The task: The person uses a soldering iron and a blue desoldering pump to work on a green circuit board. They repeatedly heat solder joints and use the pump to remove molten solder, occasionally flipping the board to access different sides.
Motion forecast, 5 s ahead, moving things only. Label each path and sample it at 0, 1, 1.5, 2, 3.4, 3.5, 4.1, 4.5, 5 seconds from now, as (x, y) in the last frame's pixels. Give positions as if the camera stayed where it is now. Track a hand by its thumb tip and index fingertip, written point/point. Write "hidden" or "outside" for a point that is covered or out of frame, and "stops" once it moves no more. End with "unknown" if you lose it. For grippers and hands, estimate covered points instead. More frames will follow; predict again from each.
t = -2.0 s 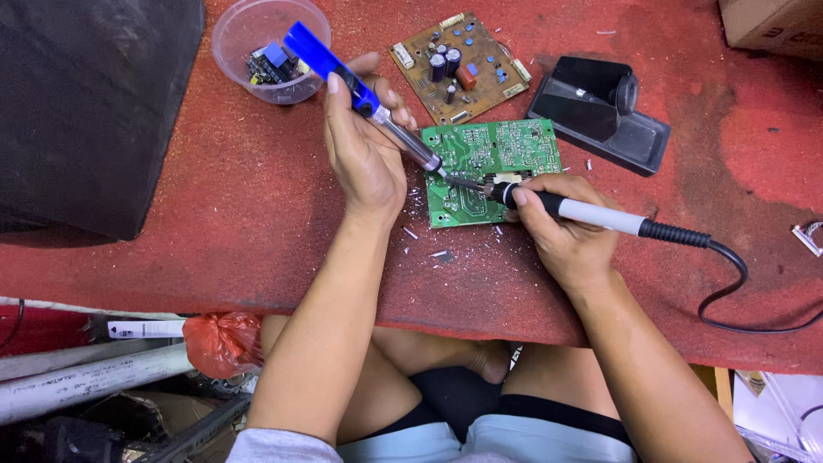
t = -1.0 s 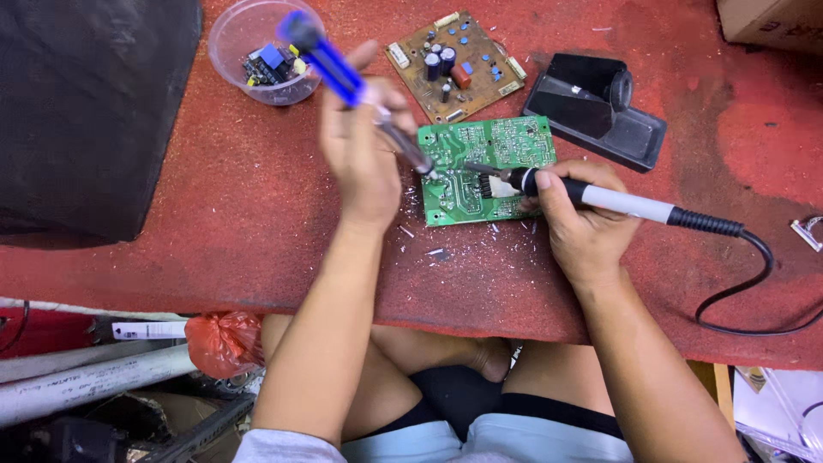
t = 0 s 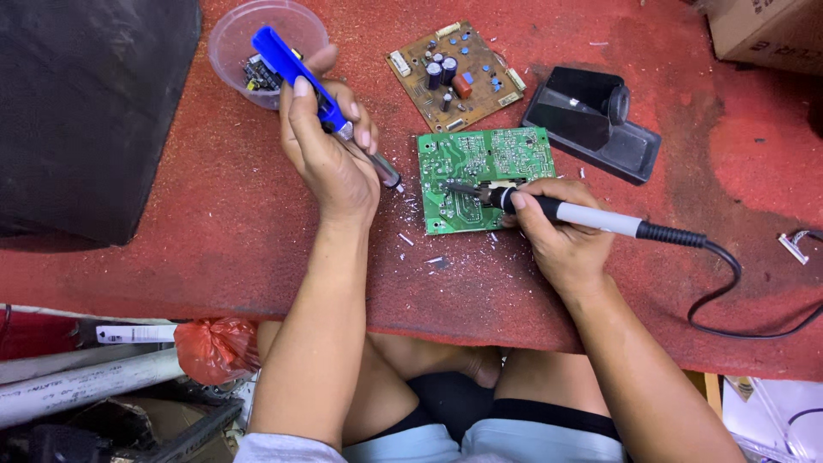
blue and silver desoldering pump: (334, 118) (336, 120) (336, 122) (339, 130) (325, 117) (332, 115) (347, 113) (356, 112) (365, 112)
soldering iron with white handle: (572, 213) (567, 218) (568, 216) (575, 224) (593, 196) (585, 199) (576, 203) stops
left hand: (301, 87)/(333, 54) (296, 89)/(339, 69) (291, 92)/(335, 70) (293, 97)/(317, 71) (268, 96)/(310, 66) (282, 95)/(320, 66) (308, 91)/(339, 62) (319, 91)/(350, 64) (329, 89)/(358, 65)
right hand: (513, 193)/(518, 198) (512, 200)/(521, 197) (512, 199)/(520, 196) (528, 195)/(532, 180) (565, 171)/(554, 174) (552, 178)/(548, 180) (537, 183)/(537, 187) stops

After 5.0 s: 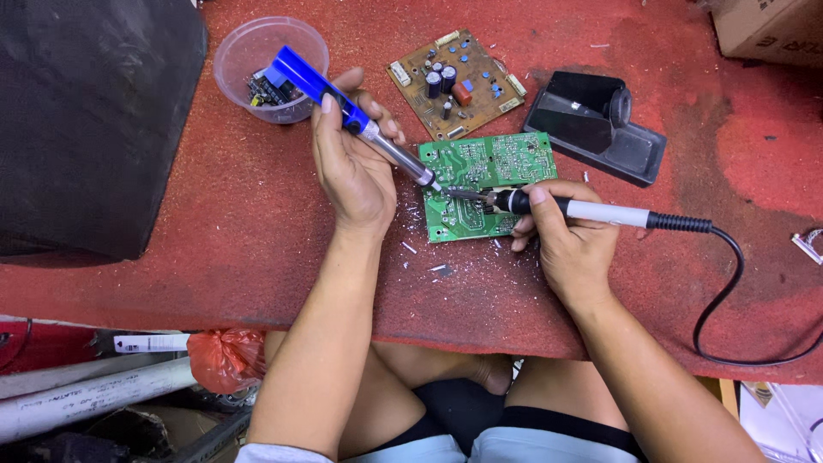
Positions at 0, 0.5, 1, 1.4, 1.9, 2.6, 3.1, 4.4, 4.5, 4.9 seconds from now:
blue and silver desoldering pump: (364, 125) (370, 124) (408, 116) (386, 111) (324, 148) (336, 144) (340, 142) (334, 124) (332, 124) (332, 117)
soldering iron with white handle: (577, 210) (582, 209) (606, 203) (595, 205) (589, 204) (604, 206) (605, 206) (597, 207) (581, 199) (575, 176)
left hand: (327, 104)/(356, 79) (339, 106)/(366, 81) (428, 118)/(418, 69) (386, 96)/(395, 83) (245, 111)/(313, 104) (282, 113)/(310, 81) (302, 106)/(318, 80) (293, 94)/(319, 69) (290, 95)/(310, 67) (290, 88)/(314, 61)
right hand: (538, 190)/(534, 192) (543, 189)/(536, 194) (570, 179)/(561, 183) (559, 181)/(552, 182) (552, 183)/(543, 182) (570, 185)/(559, 190) (575, 183)/(561, 188) (561, 182)/(554, 185) (540, 176)/(539, 178) (529, 161)/(533, 162)

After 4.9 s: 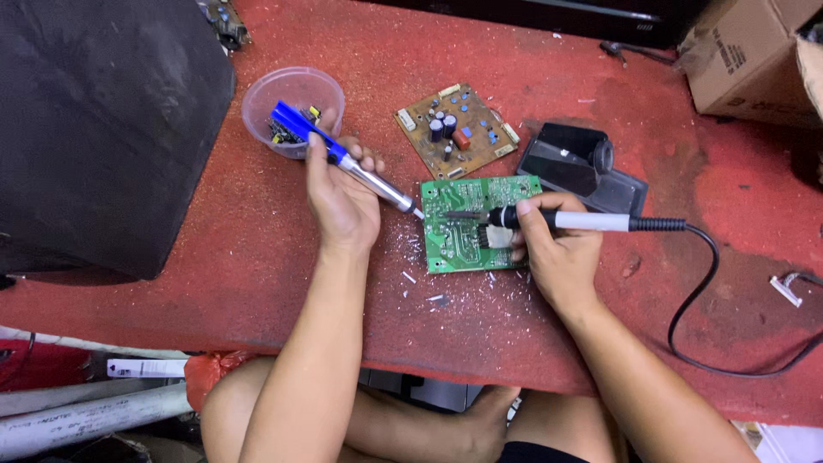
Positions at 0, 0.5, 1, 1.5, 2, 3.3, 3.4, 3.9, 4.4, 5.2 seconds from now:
blue and silver desoldering pump: (346, 161) (357, 143) (365, 140) (372, 157) (386, 164) (358, 153) (360, 153) (362, 153) (363, 153) (376, 150)
soldering iron with white handle: (563, 220) (554, 226) (559, 228) (613, 204) (609, 205) (565, 242) stops
green circuit board: (482, 224) (482, 224) (482, 224) (488, 226) (490, 226) (481, 241) stops
left hand: (312, 136)/(333, 113) (329, 109)/(355, 92) (336, 115)/(359, 94) (346, 122)/(374, 111) (374, 127)/(405, 122) (326, 116)/(363, 107) (328, 116)/(366, 106) (328, 116)/(368, 107) (332, 116)/(370, 108) (341, 125)/(376, 109)
right hand: (521, 204)/(525, 206) (510, 211)/(514, 216) (516, 212)/(519, 209) (578, 181)/(579, 183) (585, 182)/(580, 185) (522, 220)/(524, 225) stops

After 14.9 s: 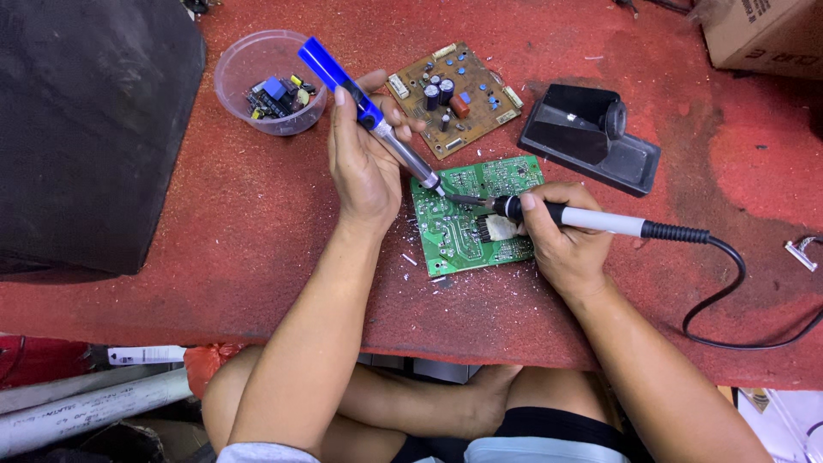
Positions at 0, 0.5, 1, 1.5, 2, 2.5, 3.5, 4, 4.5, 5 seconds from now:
blue and silver desoldering pump: (375, 121) (386, 121) (453, 125) (324, 135) (314, 125) (329, 125) (349, 123) (358, 128) (367, 150) (401, 183)
soldering iron with white handle: (574, 217) (586, 213) (630, 198) (587, 207) (582, 209) (579, 210) (582, 207) (602, 213) (556, 219) (570, 226)
left hand: (339, 97)/(384, 78) (357, 101)/(397, 82) (470, 135)/(472, 97) (237, 87)/(326, 133) (274, 95)/(284, 61) (291, 95)/(325, 77) (308, 97)/(344, 78) (313, 101)/(342, 82) (303, 136)/(336, 100) (338, 186)/(362, 138)
right hand: (526, 196)/(529, 201) (540, 186)/(542, 197) (592, 164)/(589, 173) (535, 186)/(542, 193) (530, 189)/(536, 196) (526, 193)/(532, 197) (531, 187)/(534, 194) (554, 195)/(557, 167) (495, 214)/(519, 182) (509, 209)/(547, 183)

